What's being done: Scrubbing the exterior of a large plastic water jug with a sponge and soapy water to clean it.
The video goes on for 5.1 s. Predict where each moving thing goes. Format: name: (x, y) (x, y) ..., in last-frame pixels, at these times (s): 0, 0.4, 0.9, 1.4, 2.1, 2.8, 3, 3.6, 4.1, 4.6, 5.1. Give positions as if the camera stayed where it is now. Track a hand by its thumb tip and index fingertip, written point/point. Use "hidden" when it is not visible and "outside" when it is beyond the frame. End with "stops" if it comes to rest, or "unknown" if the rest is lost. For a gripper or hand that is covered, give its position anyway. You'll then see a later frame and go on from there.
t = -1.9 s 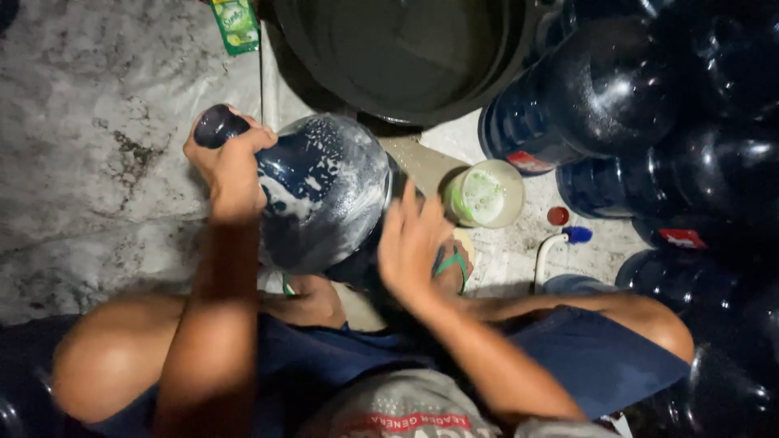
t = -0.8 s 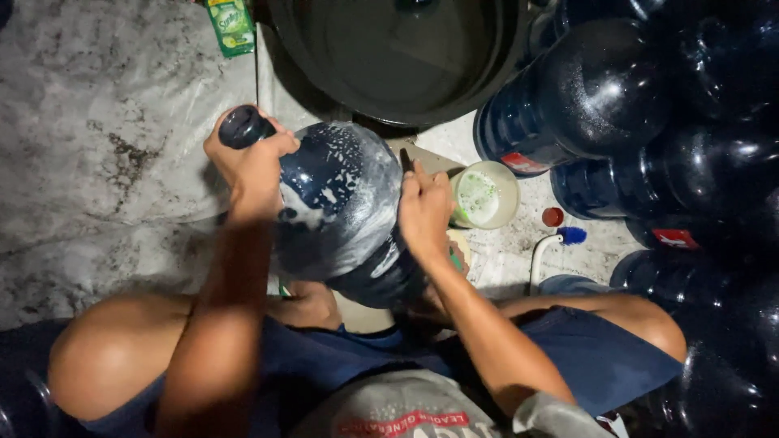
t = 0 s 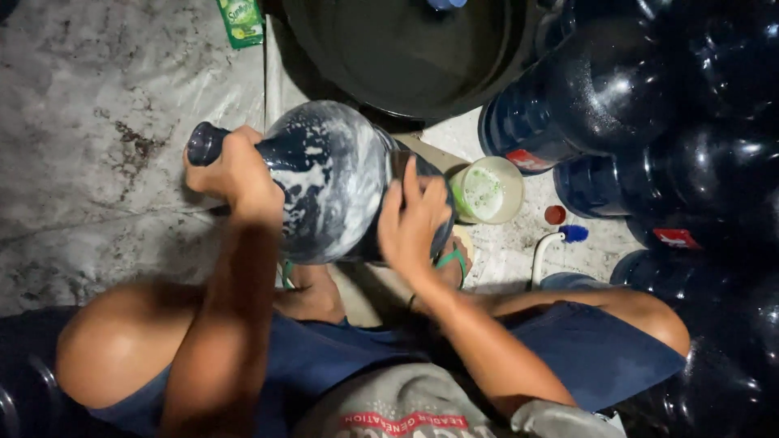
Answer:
large dark blue water jug: (335, 183) (333, 187) (331, 183) (331, 182) (336, 189) (338, 200) (339, 205) (338, 198) (337, 185) (342, 199) (328, 201)
dark scrubbing sponge: (405, 170) (416, 185) (394, 215) (384, 228) (392, 221) (388, 227) (412, 191) (398, 230) (406, 210) (420, 183) (401, 215)
left hand: (256, 135)/(214, 141) (262, 136)/(225, 135) (251, 129)/(208, 135) (253, 134)/(212, 136) (275, 135)/(223, 133) (281, 110)/(218, 117) (294, 137)/(271, 117) (299, 110)/(258, 104) (286, 149)/(259, 110) (300, 159)/(277, 118) (284, 138)/(257, 115)
right hand: (394, 187)/(408, 160) (415, 204)/(423, 172) (391, 234)/(400, 202) (394, 258)/(386, 219) (385, 245)/(399, 208) (382, 254)/(394, 215) (411, 211)/(419, 184) (388, 254)/(403, 215) (397, 231)/(414, 194) (415, 198)/(427, 174) (393, 235)/(409, 202)

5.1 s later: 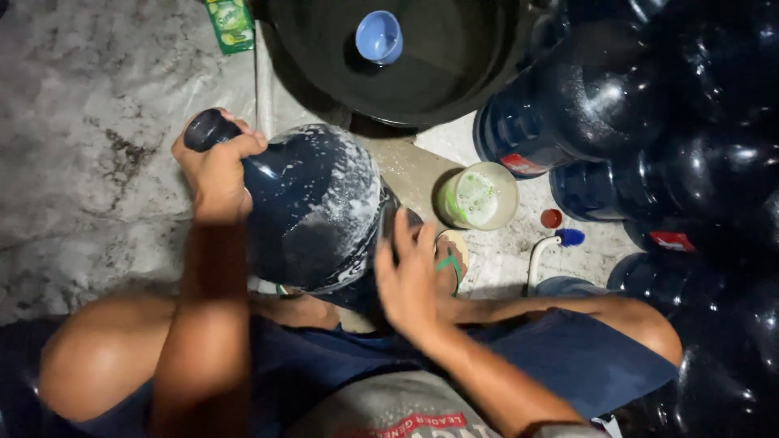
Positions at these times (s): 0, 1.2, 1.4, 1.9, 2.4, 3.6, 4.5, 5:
large dark blue water jug: (316, 209) (330, 195) (331, 198) (331, 180) (334, 182) (334, 185) (341, 192) (342, 192)
dark scrubbing sponge: (391, 223) (417, 203) (407, 214) (415, 225) (434, 228) (423, 221) (414, 214) (424, 210)
left hand: (270, 145)/(241, 122) (276, 142)/(248, 128) (278, 151)/(250, 131) (267, 149)/(231, 129) (276, 151)/(242, 130) (276, 157)/(244, 132) (286, 168)/(257, 137) (286, 169)/(257, 134)
right hand: (383, 243)/(399, 208) (413, 220)/(430, 189) (399, 234)/(416, 197) (409, 241)/(424, 213) (427, 234)/(444, 222) (414, 231)/(433, 210) (404, 230)/(425, 192) (415, 226)/(434, 194)

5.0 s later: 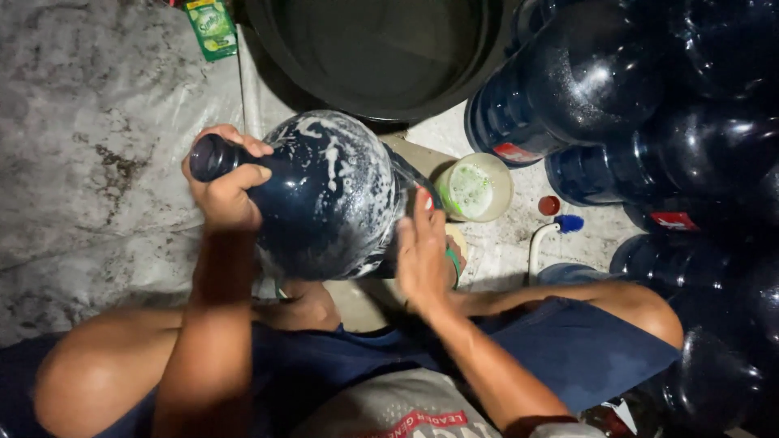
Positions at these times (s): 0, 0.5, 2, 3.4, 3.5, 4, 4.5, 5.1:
large dark blue water jug: (329, 195) (321, 193) (327, 202) (322, 192) (326, 192) (320, 185) (324, 185) (312, 188)
dark scrubbing sponge: (413, 207) (396, 187) (414, 208) (422, 234) (397, 242) (392, 243) (424, 241) (418, 221)
left hand: (271, 175)/(238, 142) (259, 171)/(229, 141) (279, 185)/(254, 149) (270, 169)/(241, 137) (269, 167)/(240, 135) (251, 163)/(215, 140) (257, 164)/(221, 140) (232, 146)/(202, 149)
right hand: (404, 224)/(422, 191) (391, 203)/(404, 169) (413, 221)/(421, 193) (411, 246)/(432, 224) (386, 258)/(409, 224) (386, 259)/(405, 228) (416, 250)/(436, 231) (409, 233)/(426, 208)

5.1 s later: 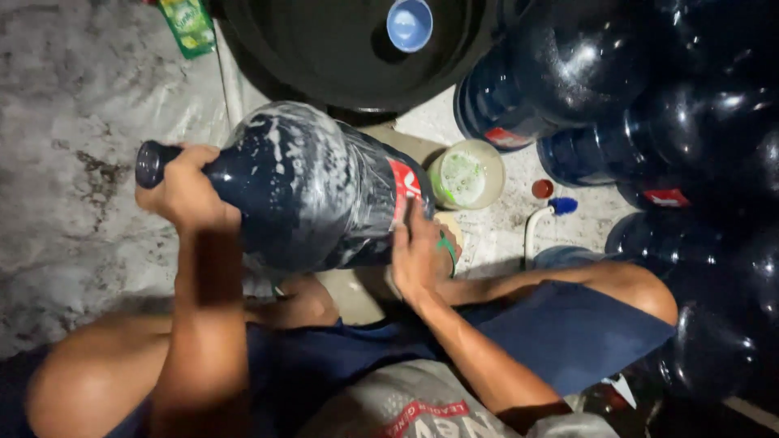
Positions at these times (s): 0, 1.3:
large dark blue water jug: (299, 186) (311, 170)
left hand: (212, 148)/(182, 152) (235, 165)/(208, 139)
right hand: (402, 226)/(418, 199) (390, 218)/(409, 185)

